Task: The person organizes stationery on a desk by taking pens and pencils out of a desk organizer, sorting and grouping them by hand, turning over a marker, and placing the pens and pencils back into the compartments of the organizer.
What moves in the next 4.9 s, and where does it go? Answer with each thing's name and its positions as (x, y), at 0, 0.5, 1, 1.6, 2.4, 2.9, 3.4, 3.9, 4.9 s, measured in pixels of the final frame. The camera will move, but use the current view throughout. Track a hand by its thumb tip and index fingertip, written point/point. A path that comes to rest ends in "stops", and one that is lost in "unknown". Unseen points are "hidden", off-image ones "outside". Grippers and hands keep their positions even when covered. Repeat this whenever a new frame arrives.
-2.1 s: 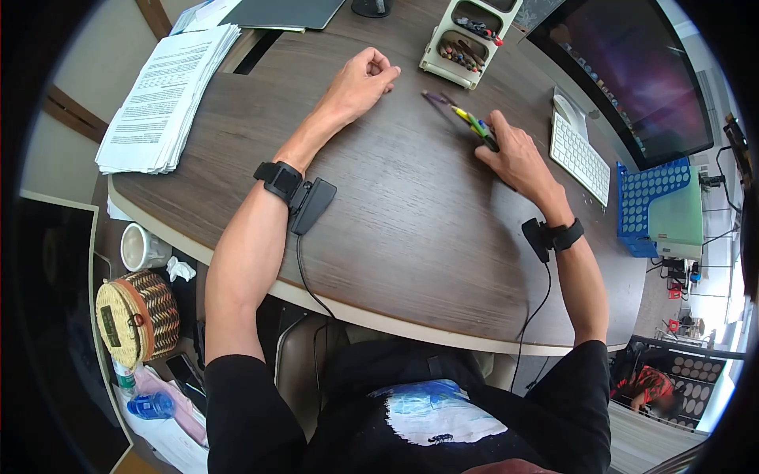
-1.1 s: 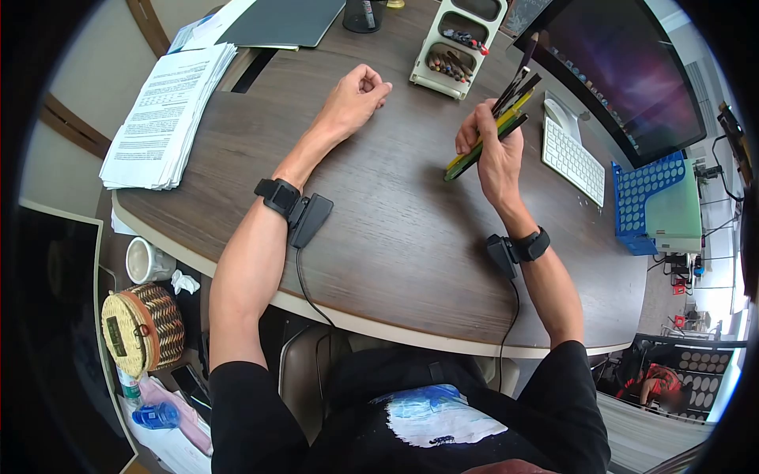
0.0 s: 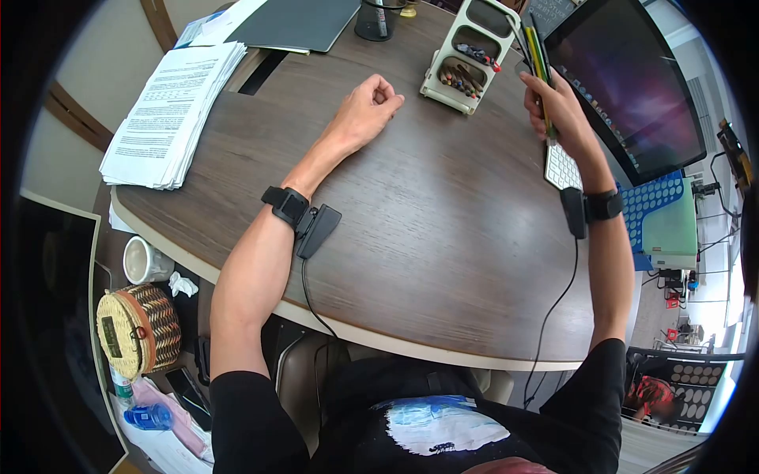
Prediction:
bunch of pens and pencils: (541, 78) (522, 38) (499, 22) (496, 23) (492, 22) (498, 26) (498, 26) (492, 22) (490, 24)
slim gray pen: hidden hidden hidden hidden (507, 30) (550, 36) (492, 62) hidden hidden
right hand: (525, 73)/(532, 86) (511, 49)/(526, 60) (494, 25)/(511, 19) (496, 44)/(505, 26) (495, 30)/(497, 19) (578, 45)/(584, 31) (521, 57)/(530, 40) (487, 36)/(494, 13) (537, 133)/(544, 117)

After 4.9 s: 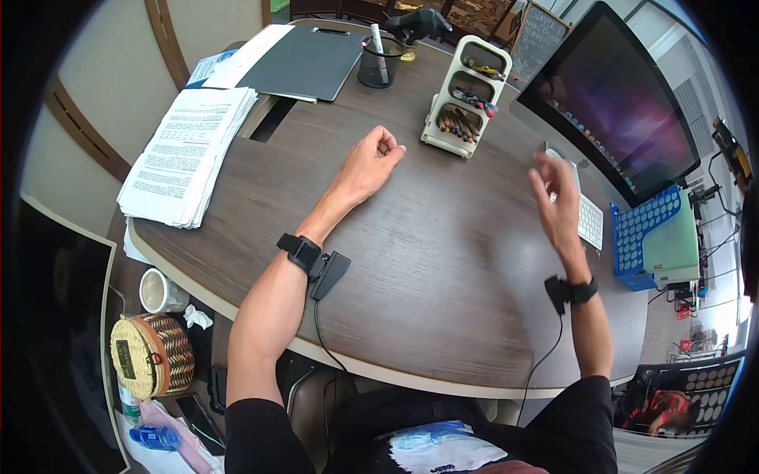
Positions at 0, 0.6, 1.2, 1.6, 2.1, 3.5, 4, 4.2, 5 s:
stack of printed papers: (181, 155) (181, 155) (181, 155) (181, 155) (188, 149) (180, 151) (193, 148) (202, 150) (238, 152)
left hand: (402, 148)/(391, 153) (408, 148)/(393, 140) (439, 131)/(421, 124) (404, 164)/(390, 145) (226, 181)/(195, 146) (200, 172)/(208, 148) (205, 174)/(218, 134) (225, 169)/(225, 133) (397, 57)/(389, 51)
right hand: (530, 174)/(536, 158) (531, 239)/(532, 236) (531, 245)/(528, 241) stops

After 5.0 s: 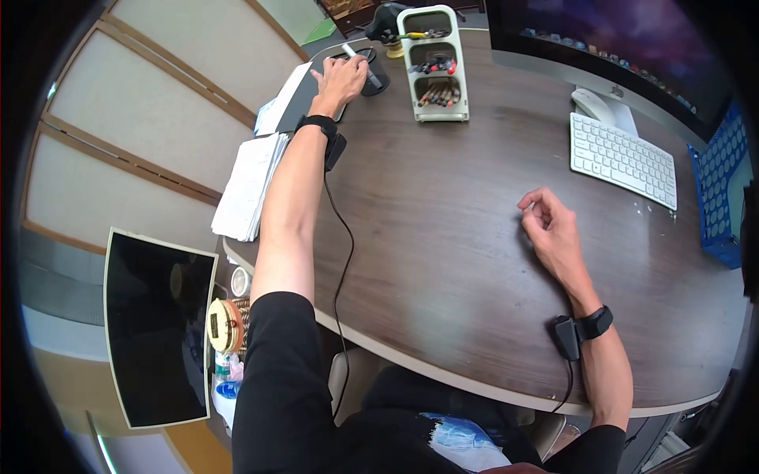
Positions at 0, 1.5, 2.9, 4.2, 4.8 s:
white paint marker: (361, 64) (486, 183) (503, 201) stops
left hand: (363, 65)/(362, 61) (486, 190)/(487, 170) (475, 209)/(479, 197) (468, 193)/(472, 186) (472, 198)/(473, 180)
right hand: (529, 214)/(526, 210) (508, 218)/(508, 203) (531, 202)/(524, 195) stops

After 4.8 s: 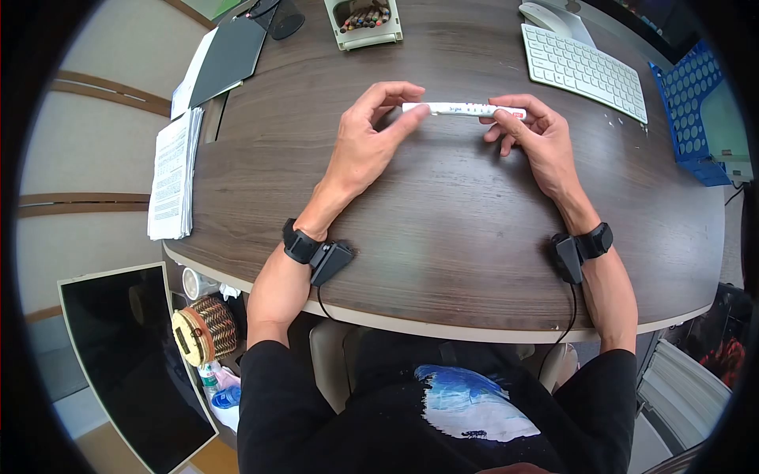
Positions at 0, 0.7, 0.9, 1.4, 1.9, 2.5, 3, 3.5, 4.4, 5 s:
left hand: (426, 117)/(423, 96) (402, 99)/(404, 93) (400, 93)/(402, 86) (414, 103)/(414, 109) (410, 99)/(411, 115) (407, 95)/(410, 111) (401, 97)/(406, 109) (400, 97)/(409, 110) (399, 95)/(406, 119) (398, 96)/(404, 124)
right hand: (498, 113)/(487, 105) (508, 105)/(488, 105) (510, 102)/(488, 105) (510, 102)/(494, 102) (508, 105)/(496, 101) (518, 97)/(495, 102) stops

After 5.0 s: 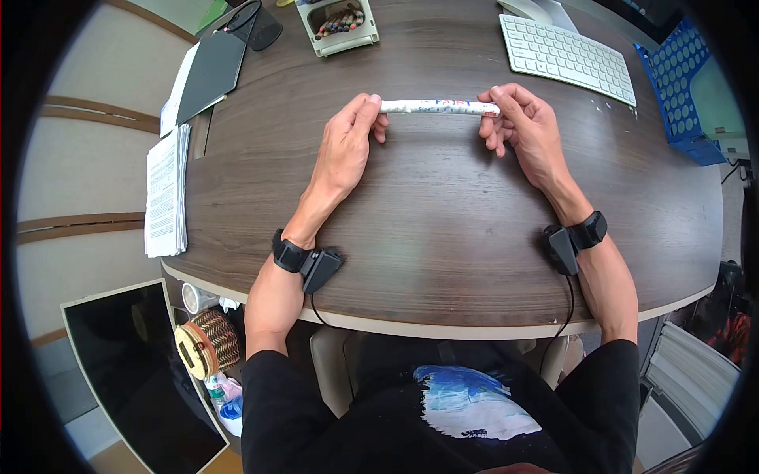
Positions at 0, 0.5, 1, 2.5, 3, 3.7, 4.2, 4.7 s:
left hand: (375, 98)/(384, 126) (375, 97)/(383, 127) (375, 98)/(384, 128) (378, 111)/(386, 110) (382, 111)/(386, 106) (384, 109)/(387, 102) stops

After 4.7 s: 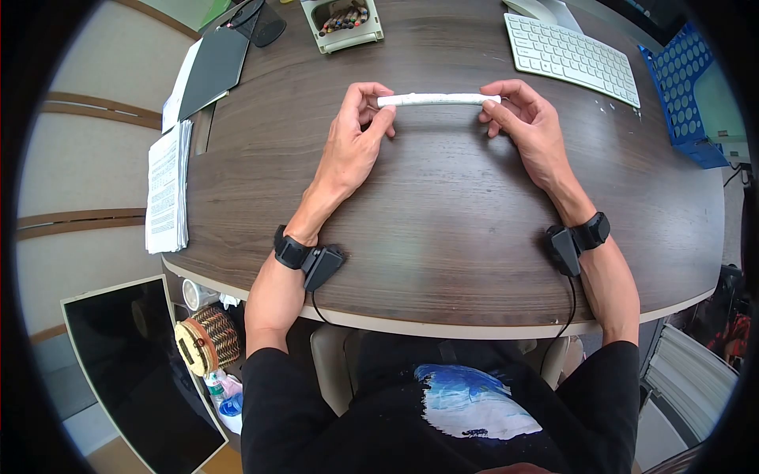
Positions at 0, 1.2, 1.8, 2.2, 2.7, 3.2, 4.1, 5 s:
left hand: (392, 108)/(391, 98) (393, 110)/(392, 99) (393, 110)/(392, 100) (394, 110)/(391, 99) (394, 111)/(391, 99) (392, 110)/(392, 100) (389, 105)/(396, 100) (379, 95)/(386, 89)
right hand: (485, 104)/(480, 93) (483, 107)/(479, 94) (483, 107)/(479, 95) (484, 107)/(479, 94) (484, 107)/(479, 94) (482, 108)/(478, 95) (479, 125)/(473, 106) (495, 95)/(484, 90)

